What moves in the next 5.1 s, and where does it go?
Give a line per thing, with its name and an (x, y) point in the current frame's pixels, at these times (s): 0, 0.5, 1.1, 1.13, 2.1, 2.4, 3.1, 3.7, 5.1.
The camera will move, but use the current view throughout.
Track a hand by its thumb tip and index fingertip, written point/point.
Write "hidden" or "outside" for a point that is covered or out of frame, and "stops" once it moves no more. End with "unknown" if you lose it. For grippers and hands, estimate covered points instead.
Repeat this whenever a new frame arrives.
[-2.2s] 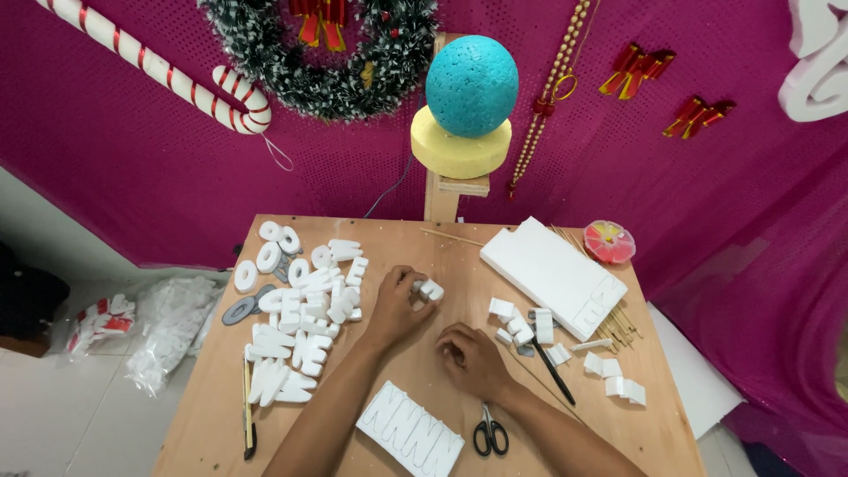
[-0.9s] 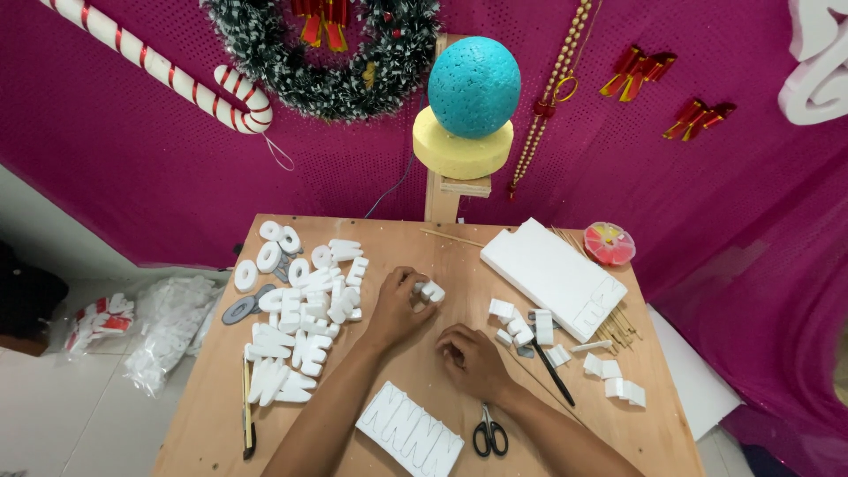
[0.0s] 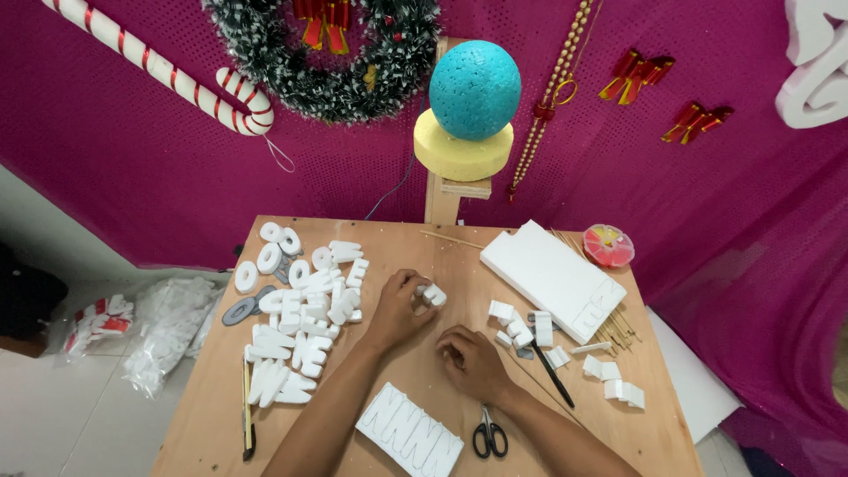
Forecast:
white foam letter E: (433, 295) (427, 306) (416, 323) (417, 324) (418, 322) (402, 307) (406, 296) (425, 277) (440, 275)
left hand: (433, 308)/(430, 285) (431, 322)/(429, 292) (412, 342)/(413, 307) (413, 341)/(413, 307) (412, 328)/(415, 299) (390, 306)/(396, 308) (390, 286)/(402, 300) (412, 257)/(409, 251) (428, 278)/(432, 257)
right hand: (449, 355)/(440, 353) (449, 352)/(442, 353) (454, 346)/(452, 347) (455, 347)/(451, 347) (458, 340)/(448, 336) (448, 345)/(450, 350) (451, 343)/(448, 340) (465, 318)/(473, 287) (449, 271)/(446, 257)

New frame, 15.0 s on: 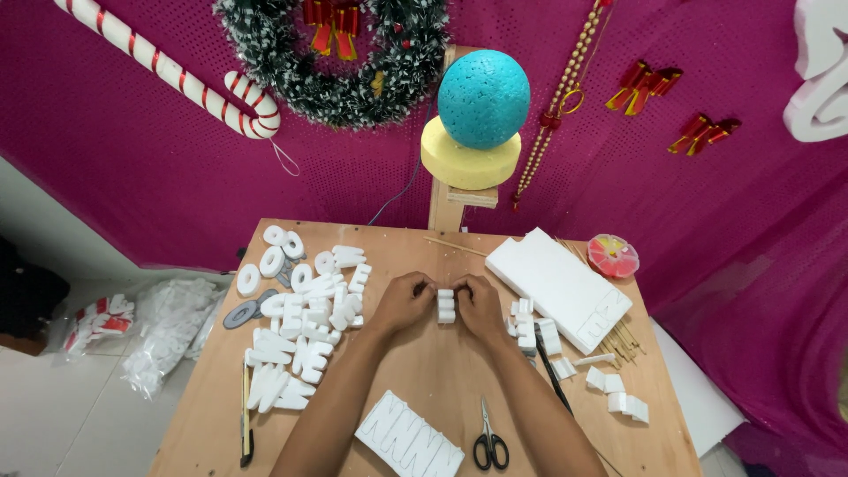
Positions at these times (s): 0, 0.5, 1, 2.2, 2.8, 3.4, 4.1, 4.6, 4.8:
white foam letter E: (445, 306) (446, 307) (446, 309) (446, 313) (445, 314) (446, 317) (445, 319) (444, 327) (445, 329)
left hand: (433, 286)/(436, 289) (432, 283)/(434, 294) (431, 282)/(435, 293) (432, 288)/(435, 299) (431, 289)/(435, 300) (431, 291)/(435, 300) (433, 293)/(437, 303) (429, 299)/(434, 308) (424, 295)/(431, 307)
right hand: (463, 290)/(452, 288) (465, 292)/(453, 288) (465, 292)/(453, 288) (465, 290)/(453, 294) (465, 291)/(453, 296) (464, 291)/(453, 297) (464, 293)/(453, 299) (464, 298)/(453, 305) (468, 307)/(457, 306)

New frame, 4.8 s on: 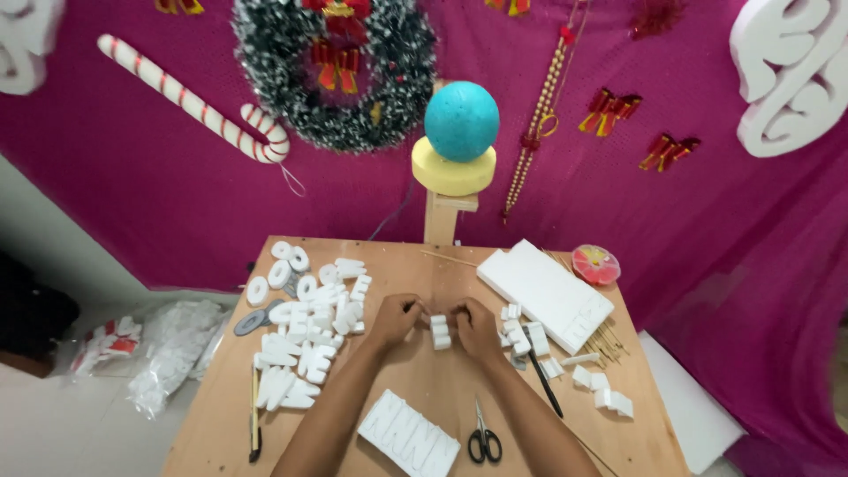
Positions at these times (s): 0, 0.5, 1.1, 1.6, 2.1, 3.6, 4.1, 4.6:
white foam letter E: (440, 331) (439, 329) (336, 294) (315, 304) (318, 314) (308, 312) stops
notched white foam letter: (517, 338) (517, 338) (517, 338) (517, 338) (517, 332) (480, 296) (447, 282) (442, 286)
left hand: (421, 301)/(427, 312) (439, 352)/(434, 311) (355, 305)/(330, 272) (328, 319)/(304, 290) (336, 334)/(313, 290) (398, 335)/(404, 314) (416, 285)/(425, 269) (427, 285)/(430, 265)
right hand: (462, 311)/(451, 311) (459, 330)/(461, 355) (457, 334)/(465, 358) (463, 340)/(469, 330) (511, 337)/(523, 322) (484, 303)/(493, 283) (450, 280)/(453, 265) (445, 283)/(448, 267)

